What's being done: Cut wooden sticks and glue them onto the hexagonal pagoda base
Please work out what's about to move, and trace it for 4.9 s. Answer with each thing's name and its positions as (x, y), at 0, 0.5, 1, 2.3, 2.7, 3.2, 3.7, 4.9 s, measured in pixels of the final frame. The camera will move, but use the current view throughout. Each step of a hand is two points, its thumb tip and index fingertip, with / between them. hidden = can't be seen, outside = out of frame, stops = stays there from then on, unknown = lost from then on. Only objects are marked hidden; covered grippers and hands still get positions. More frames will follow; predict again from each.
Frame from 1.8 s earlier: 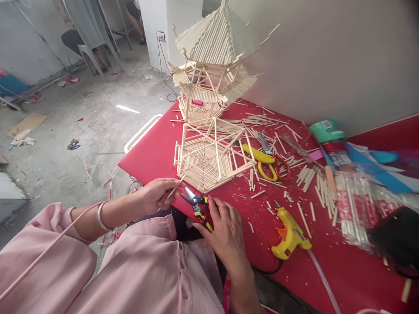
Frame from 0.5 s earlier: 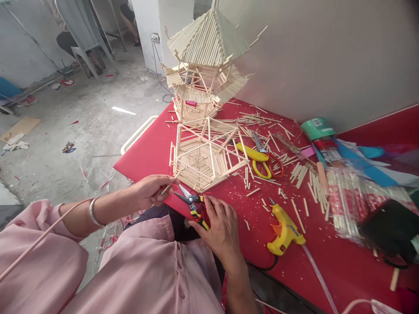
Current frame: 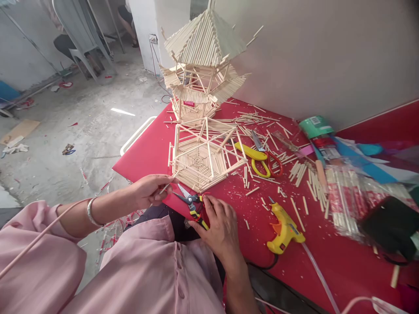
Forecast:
black and yellow snips: (192, 203) (192, 203) (192, 203) (192, 203) (194, 209) (203, 234) (199, 232) (196, 234)
long thin wooden stick: (169, 182) (169, 182) (169, 182) (170, 181) (163, 179) (180, 206) (180, 213) (180, 214)
left hand: (172, 180)/(175, 185) (173, 179)/(173, 188) (172, 179)/(176, 183) (173, 177)/(174, 186) (168, 176)/(159, 192) (183, 206)/(174, 220) (186, 214)/(173, 225) (186, 216)/(169, 227)
right hand: (191, 217)/(203, 196) (192, 217)/(202, 195) (191, 217)/(202, 194) (196, 221)/(203, 193) (210, 228)/(205, 198) (201, 254)/(208, 219) (197, 254)/(204, 217) (193, 253)/(200, 217)

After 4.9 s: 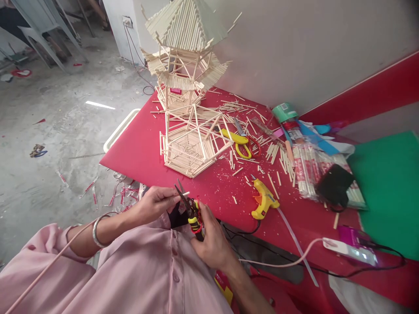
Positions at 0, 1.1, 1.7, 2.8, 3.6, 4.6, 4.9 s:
black and yellow snips: (192, 215) (196, 223) (202, 223) (216, 205) (216, 201) stops
long thin wooden stick: (178, 197) (177, 194) (182, 195) (182, 181) stops
left hand: (184, 197)/(169, 210) (183, 194)/(177, 204) (192, 197)/(185, 205) (185, 178)/(189, 180) stops
right hand: (192, 232)/(195, 199) (198, 245)/(187, 216) (205, 243)/(200, 216) (219, 220)/(228, 199) stops

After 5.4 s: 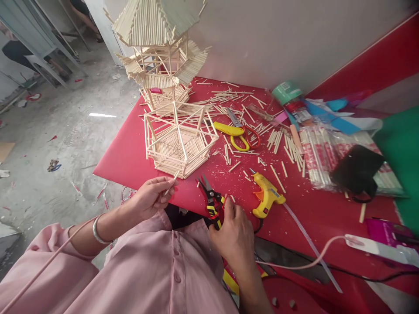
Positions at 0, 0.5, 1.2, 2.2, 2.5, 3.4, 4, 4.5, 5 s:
black and yellow snips: (213, 203) (209, 215) (207, 216) (208, 201) (208, 200) (208, 201) (214, 218) (202, 227) (200, 228)
long thin wooden stick: (172, 183) (178, 195) (178, 199) (171, 181) (172, 180) (171, 181) (175, 184) (185, 201) (184, 204)
left hand: (178, 181)/(175, 186) (189, 197)/(185, 199) (184, 199)/(184, 201) (174, 180)/(176, 182) (175, 179)/(176, 181) (174, 179)/(176, 181) (180, 181)/(176, 191) (190, 203)/(184, 214) (189, 206)/(180, 216)
right hand: (218, 221)/(228, 197) (210, 232)/(217, 199) (212, 229)/(213, 203) (212, 218)/(221, 195) (212, 218)/(220, 195) (212, 218)/(220, 195) (213, 235)/(215, 203) (202, 245)/(205, 207) (201, 245)/(203, 208)

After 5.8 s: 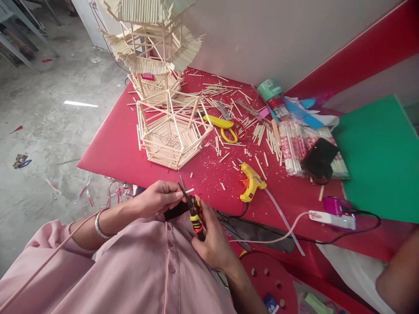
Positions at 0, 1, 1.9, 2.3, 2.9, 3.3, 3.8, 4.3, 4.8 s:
black and yellow snips: (195, 214) (209, 196) (201, 175) stops
yellow hot glue gun: (252, 181) (252, 181) (252, 181) (252, 181) (252, 181) (252, 181) (252, 181) (254, 180) (252, 196)
long thin wooden stick: (181, 194) (186, 179) (179, 175) (176, 176) (175, 176) stops
short wooden stick piece: hidden hidden hidden (200, 171) (172, 179) (155, 174) (147, 168) (137, 162) (146, 162)
left hand: (188, 192)/(181, 202) (185, 182)/(189, 183) (177, 179)/(183, 178) (176, 180)/(180, 181) (171, 173)/(175, 180) (153, 167)/(146, 182) (148, 168)/(149, 175) (139, 162)/(135, 169) (148, 162)/(146, 167)
right hand: (197, 235)/(197, 197) (210, 213)/(219, 190) (201, 169)/(200, 171) (203, 172)/(201, 172) (173, 181)/(169, 179) (156, 179)/(149, 174) (204, 180)/(204, 174) (247, 189)/(250, 191) (233, 207)/(236, 208)

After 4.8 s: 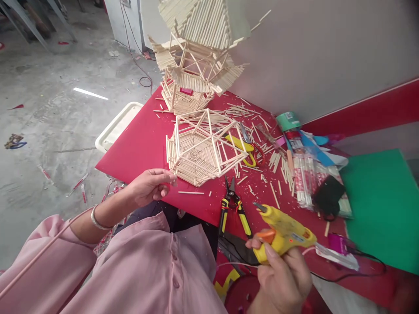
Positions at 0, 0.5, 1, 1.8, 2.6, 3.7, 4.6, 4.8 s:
yellow hot glue gun: (285, 232) (239, 207) (232, 200) (229, 202) (228, 205) (227, 203) (241, 205) (249, 212)
short wooden stick piece: (175, 177) (198, 184) (197, 180) (196, 184) (196, 186) (194, 184) (192, 180) (193, 178)
left hand: (179, 178)/(173, 181) (194, 182)/(190, 184) (198, 180)/(191, 183) (197, 186)/(191, 186) (197, 187)/(192, 188) (195, 182)/(189, 184) stops
right hand: (265, 242)/(264, 241) (225, 216)/(234, 222) (221, 201)/(239, 194) (221, 204)/(238, 193) (224, 207)/(239, 195) (225, 207)/(237, 194) (232, 212)/(234, 215) (244, 218)/(243, 222)

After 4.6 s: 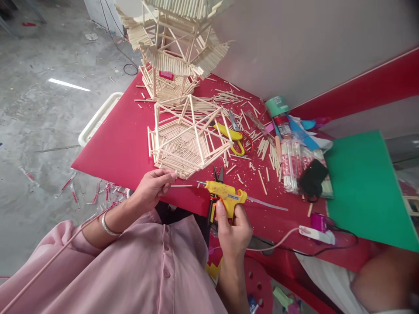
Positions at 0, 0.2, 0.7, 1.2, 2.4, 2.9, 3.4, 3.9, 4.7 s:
yellow hot glue gun: (227, 195) (236, 201) (226, 205) (230, 203) stops
right hand: (219, 203)/(221, 205) (231, 208)/(231, 210) (222, 207)/(225, 202) (189, 191)/(186, 184) (187, 181)/(184, 173) (187, 181)/(183, 171) (187, 181)/(183, 173) (187, 181)/(183, 174) (185, 181)/(184, 176)

